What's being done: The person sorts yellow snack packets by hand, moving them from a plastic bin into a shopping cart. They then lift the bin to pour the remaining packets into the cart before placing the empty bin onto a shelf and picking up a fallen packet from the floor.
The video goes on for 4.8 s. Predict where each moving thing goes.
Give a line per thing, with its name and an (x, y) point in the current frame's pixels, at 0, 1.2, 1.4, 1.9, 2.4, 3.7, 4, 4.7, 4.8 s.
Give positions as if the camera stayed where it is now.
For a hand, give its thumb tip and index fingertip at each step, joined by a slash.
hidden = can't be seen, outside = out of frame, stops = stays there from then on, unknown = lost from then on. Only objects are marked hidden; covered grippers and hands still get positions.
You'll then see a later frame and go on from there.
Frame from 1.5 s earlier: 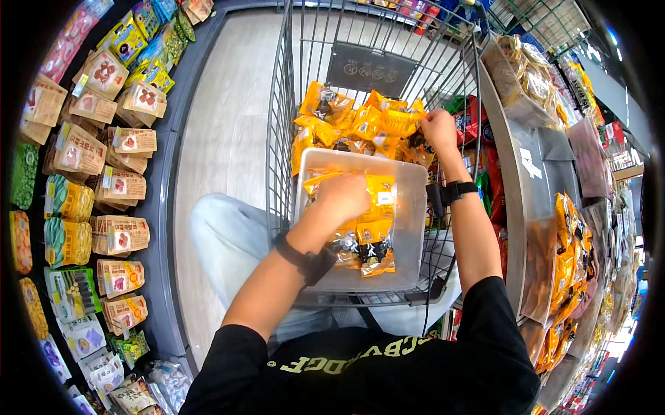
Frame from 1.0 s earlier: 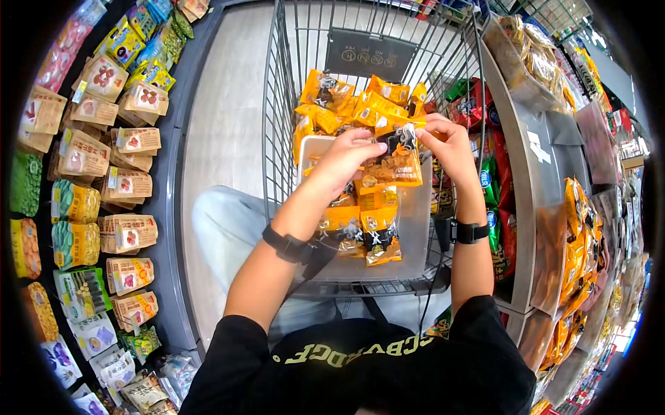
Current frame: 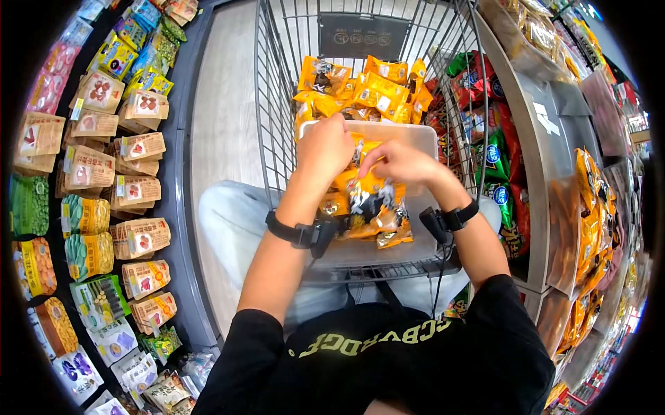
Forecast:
bunch of yellow snack packets: hidden (378, 85) (376, 86) (373, 98) (373, 91) (369, 90) (379, 60) (417, 138) (415, 134)
left hand: (346, 130)/(340, 126) (346, 149)/(344, 144) (346, 148)/(345, 144) (348, 146)/(345, 143) (348, 145)/(344, 140) (350, 147)/(346, 143) (353, 141)/(347, 132) (378, 146)/(372, 124) (379, 159)/(372, 137)
right hand: (376, 172)/(363, 172) (393, 90)/(394, 58) (391, 89)/(389, 56) (385, 114)/(373, 69) (383, 99)/(372, 68) (379, 104)/(378, 79) (380, 80)/(381, 64) (419, 160)/(408, 139) (418, 154)/(409, 130)

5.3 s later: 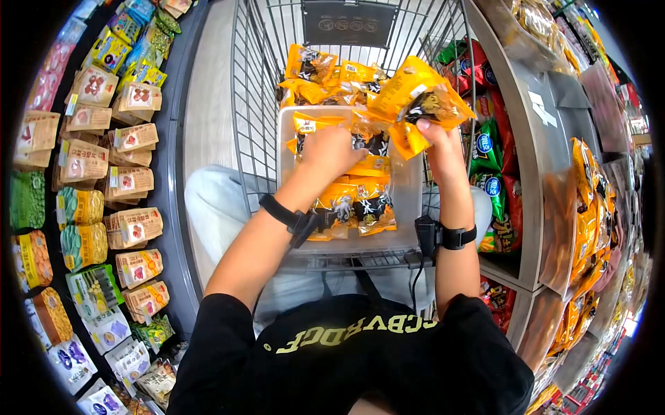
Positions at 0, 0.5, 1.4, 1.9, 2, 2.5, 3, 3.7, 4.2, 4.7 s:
bunch of yellow snack packets: (419, 104) (399, 124) (443, 109) (431, 110) (427, 112) (408, 122) (382, 145) (377, 143) (372, 139) (372, 139)
left hand: (362, 152)/(341, 141) (365, 113)/(370, 102) (372, 181)/(375, 167) (383, 223)/(386, 217) (372, 225)/(375, 219) (376, 180)/(382, 175) (381, 148)/(379, 130) (357, 143)/(356, 125) (307, 155)/(279, 122) (289, 189)/(273, 163)
right hand: (421, 119)/(417, 100) (399, 142)/(389, 125) (442, 107)/(425, 102) (423, 112)/(418, 105) (421, 114)/(423, 101) (408, 116)/(421, 103) (397, 147)/(405, 121) (381, 166)/(391, 166) (403, 141)/(422, 133) (423, 152)/(435, 145)

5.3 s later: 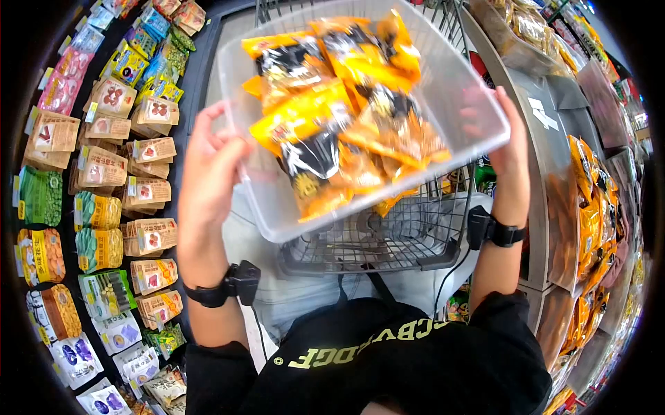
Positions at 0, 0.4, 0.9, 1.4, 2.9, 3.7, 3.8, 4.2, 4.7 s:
translucent plastic bin: (359, 114) (294, 63) (190, 101) (191, 114) (196, 119) (197, 128) (201, 128) (264, 134) (373, 175)
yellow snack packet: hidden hidden hidden hidden (336, 152) (320, 155) (321, 155) hidden hidden
left hand: (243, 139)/(234, 102) (151, 91)/(149, 67) (103, 167)/(96, 147) (113, 189)/(107, 169) (123, 194)/(115, 173) (116, 215)/(106, 186) (115, 220)/(104, 188) (124, 226)/(111, 183) (251, 211)/(236, 152)
right hand: (499, 87)/(472, 87) (369, 180)/(382, 150) (383, 166)/(376, 148) (385, 134)/(400, 107) (350, 159)/(373, 143) (325, 157)/(330, 160) (326, 155)/(329, 159) (362, 113)/(360, 117) (418, 57)/(417, 62)

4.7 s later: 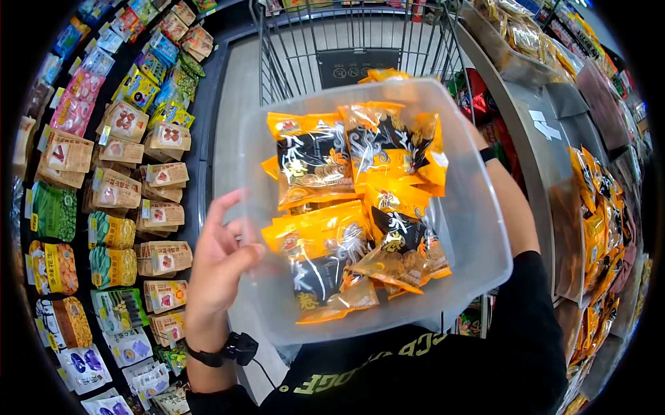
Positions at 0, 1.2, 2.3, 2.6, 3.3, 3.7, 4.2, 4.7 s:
yellow snack packet: hidden (398, 179) (411, 234) (404, 236) (407, 232) (407, 232) (407, 232) hidden
yellow snack packet: hidden hidden hidden hidden (382, 122) (375, 159) (376, 194) (387, 232)
yellow snack packet: hidden hidden (380, 126) (380, 126) (385, 122) (369, 106) (404, 149) (384, 182)
left hand: (260, 244)/(245, 189) (329, 220)/(327, 221) (357, 204)/(367, 193) (363, 210)/(367, 203) (361, 206)/(363, 200) (360, 154)/(333, 134) (369, 205)/(363, 190) (376, 232)/(375, 226)
right hand: (416, 83)/(416, 88) (405, 157)/(413, 164) (410, 232)/(411, 228) (396, 224)/(400, 224) (395, 136)/(393, 123) (382, 134)/(384, 126) (406, 163)/(414, 170) (381, 202)/(386, 194)

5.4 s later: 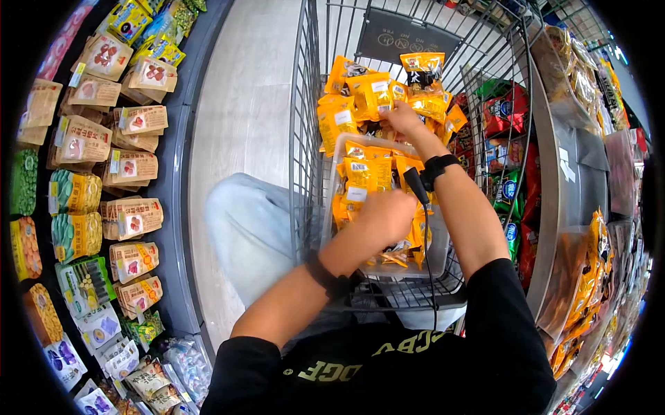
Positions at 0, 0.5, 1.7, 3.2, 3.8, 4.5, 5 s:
yellow snack packet: (372, 95) (382, 113) (436, 212) (430, 230) (430, 224) stops
yellow snack packet: (422, 71) (422, 71) (422, 71) (422, 71) (420, 76) (395, 105) (422, 87)
left hand: (400, 214)/(401, 209) (396, 160)/(397, 158) (401, 196)/(407, 184) (392, 212)/(398, 197) (411, 201)/(408, 187) (408, 201)/(400, 193) (397, 160)/(381, 137)
right hand: (379, 108)/(382, 109) (383, 118)/(387, 121) (463, 215)/(466, 208) (436, 226)/(444, 220) (424, 78)/(452, 81) (401, 116)/(410, 118) (430, 95)/(444, 106)

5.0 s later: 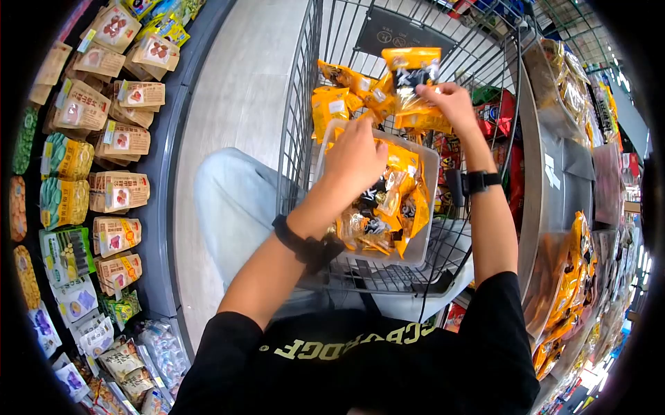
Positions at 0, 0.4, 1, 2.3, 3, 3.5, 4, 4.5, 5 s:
yellow snack packet: (412, 79) (429, 144) (424, 153) (395, 162) (398, 163) hidden hidden hidden hidden
yellow snack packet: hidden (381, 174) (382, 229) hidden hidden hidden hidden hidden hidden
yellow snack packet: hidden hidden hidden (386, 96) (386, 96) (386, 96) (386, 96) (392, 94) (401, 144)
yellow snack packet: hidden hidden hidden (433, 116) (433, 116) (418, 117) (417, 116) (417, 105) (441, 158)
left hand: (384, 142)/(370, 120) (373, 184)/(374, 168) (368, 249)/(375, 230) (382, 170)/(383, 142) (393, 153)/(377, 132) (398, 130)/(387, 115) (392, 140)/(385, 120) (389, 134)/(378, 116) (407, 120)/(394, 80)
right hand: (420, 88)/(433, 100) (442, 144)/(424, 149) (436, 154)/(431, 164) (401, 166)/(403, 144) (400, 166)/(415, 143) (407, 97)/(423, 90) (399, 102)/(408, 105) (422, 98)/(423, 97) (447, 153)/(452, 153)

